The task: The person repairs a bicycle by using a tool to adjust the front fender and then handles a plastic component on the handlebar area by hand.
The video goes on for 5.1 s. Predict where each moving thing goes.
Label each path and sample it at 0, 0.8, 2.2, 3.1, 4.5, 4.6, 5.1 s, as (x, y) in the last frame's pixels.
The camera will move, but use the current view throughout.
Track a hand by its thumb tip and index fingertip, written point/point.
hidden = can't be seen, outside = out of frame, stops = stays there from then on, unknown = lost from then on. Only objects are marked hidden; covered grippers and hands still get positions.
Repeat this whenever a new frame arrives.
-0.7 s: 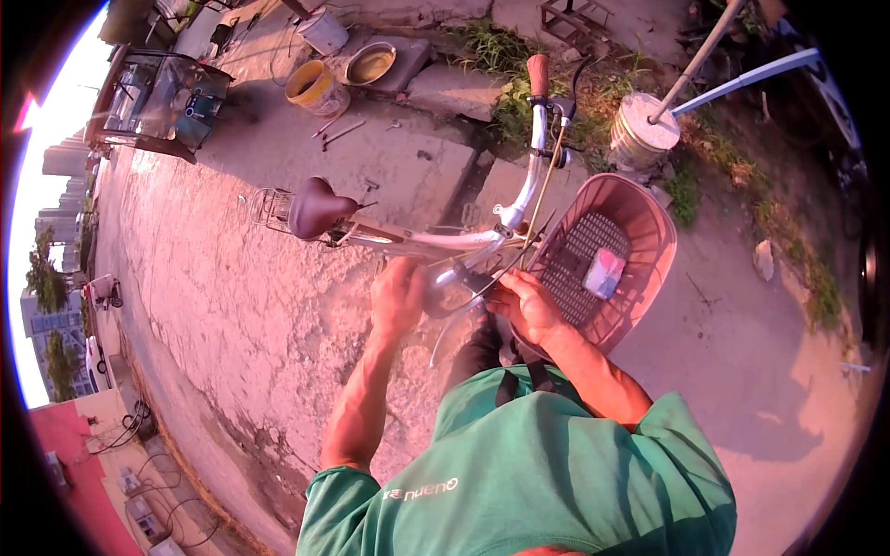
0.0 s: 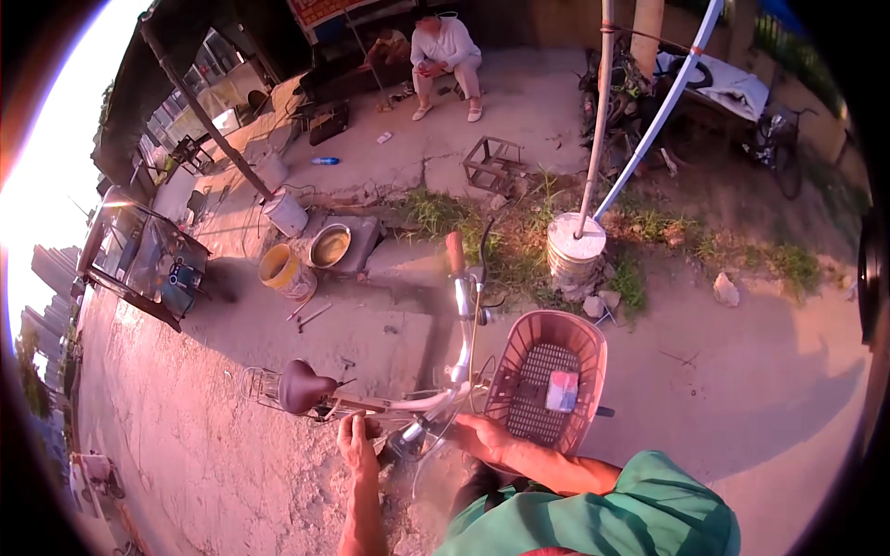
left hand: (359, 417)/(365, 414) (407, 468)/(405, 462) (422, 470)/(422, 473) (420, 471)/(420, 473) (497, 464)/(497, 457) (509, 446)/(506, 436) (462, 489)/(457, 482)
right hand: (457, 417)/(444, 418) (444, 415)/(449, 425) (456, 413)/(462, 425) (456, 419)/(460, 430) (525, 443)/(523, 445) (529, 449)/(526, 447) (542, 452)/(537, 452)

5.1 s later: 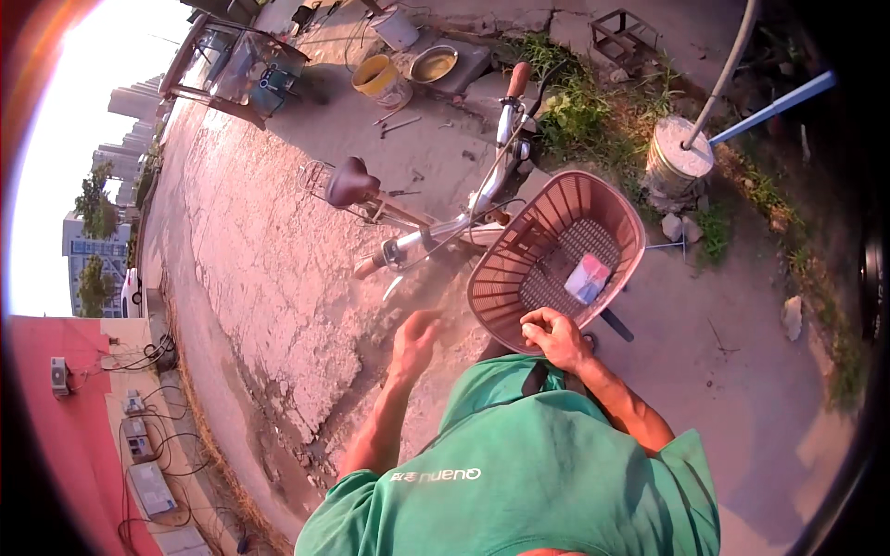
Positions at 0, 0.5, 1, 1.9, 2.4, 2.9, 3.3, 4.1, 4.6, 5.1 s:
pink bicycle with front basket: (466, 227) (475, 225) (466, 226) (443, 223) (448, 227) (456, 227) (457, 233) (455, 241) (453, 230) (451, 225)
left hand: (437, 322)/(439, 314) (413, 254)/(421, 250) (427, 290)/(433, 285) (404, 287)/(380, 240) (402, 271)/(401, 236) (406, 276)/(400, 235) (411, 293)/(397, 236) (409, 285)/(400, 246) (407, 286)/(395, 245) (413, 267)/(405, 241)
right hand: (525, 328)/(523, 325) (541, 328)/(542, 322) (533, 321)/(536, 315) (459, 311)/(454, 323) (441, 286)/(444, 280) (452, 253)/(452, 259) (455, 252)/(446, 260) (442, 250)/(438, 258) (441, 249)/(438, 256) (444, 257)/(441, 260)

